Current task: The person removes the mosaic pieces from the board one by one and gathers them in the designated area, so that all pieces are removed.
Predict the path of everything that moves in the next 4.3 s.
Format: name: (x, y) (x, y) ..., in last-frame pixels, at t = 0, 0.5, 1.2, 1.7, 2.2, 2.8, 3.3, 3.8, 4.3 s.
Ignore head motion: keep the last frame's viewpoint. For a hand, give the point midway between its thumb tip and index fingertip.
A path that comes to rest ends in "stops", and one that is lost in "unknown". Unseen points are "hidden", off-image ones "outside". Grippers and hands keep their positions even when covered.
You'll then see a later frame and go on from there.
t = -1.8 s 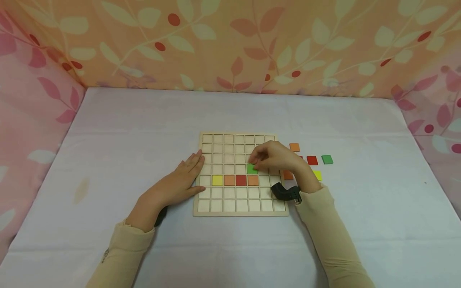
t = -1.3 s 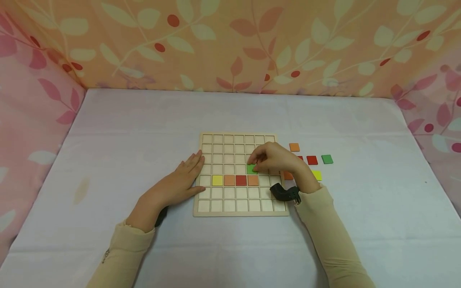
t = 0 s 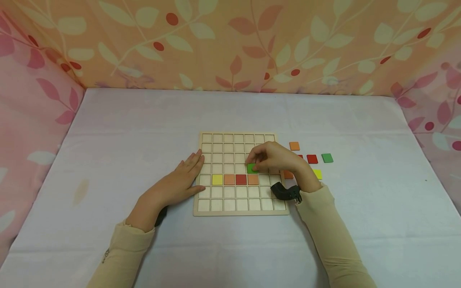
light green square tile: (252, 168) (252, 168) (253, 167) (261, 167) (267, 168) (279, 169) (295, 170) (313, 169) (325, 170)
right hand: (250, 168) (250, 168) (251, 167) (260, 166) (265, 167) (278, 167) (295, 169) (312, 167) (325, 167)

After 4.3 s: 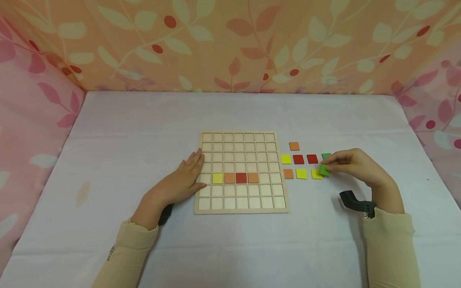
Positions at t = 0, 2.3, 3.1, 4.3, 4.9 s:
right hand: (325, 167) (334, 167) (330, 165) (282, 166) (248, 173)

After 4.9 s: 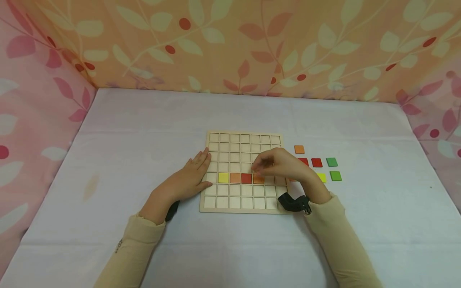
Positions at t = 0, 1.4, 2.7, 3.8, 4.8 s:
yellow square tile: (223, 178) (223, 178) (223, 178) (223, 178) (237, 178)
right hand: (254, 174) (222, 176) (221, 176) (221, 177) (236, 177)

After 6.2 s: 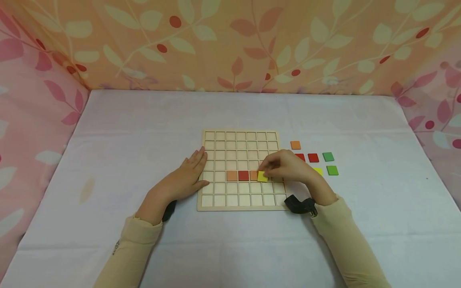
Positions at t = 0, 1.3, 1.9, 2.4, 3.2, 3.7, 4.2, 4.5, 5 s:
yellow square tile: (262, 176) (292, 182) stops
right hand: (261, 174) (291, 180) (293, 183) (292, 184) (295, 182) (291, 179) (272, 177) (255, 177) (238, 173)

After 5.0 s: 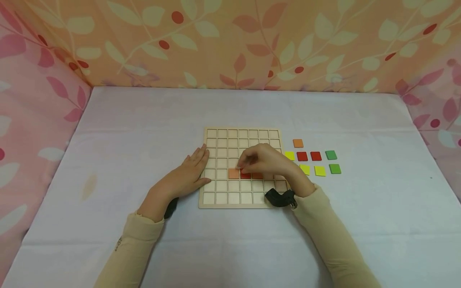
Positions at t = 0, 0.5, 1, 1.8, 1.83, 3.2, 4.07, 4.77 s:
orange square tile: (234, 174) (233, 173) (234, 174) (234, 173) (234, 173) (234, 174) (246, 172) (256, 172)
right hand: (240, 171) (234, 172) (232, 174) (231, 173) (231, 173) (232, 172) (244, 170) (255, 171)

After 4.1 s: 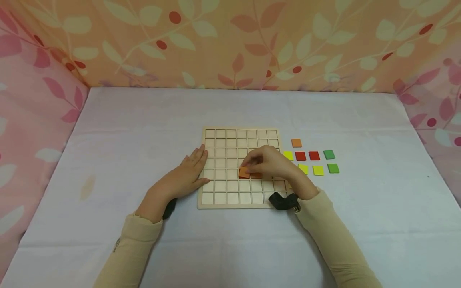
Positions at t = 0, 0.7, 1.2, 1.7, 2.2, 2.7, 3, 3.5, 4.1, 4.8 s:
orange square tile: (244, 172) (254, 172) (265, 174) (274, 177) (288, 182) (300, 182) (306, 182) (306, 182) stops
right hand: (242, 171) (254, 171) (265, 173) (274, 177) (288, 180) (301, 182) (306, 181) (307, 181) (307, 180) (302, 182)

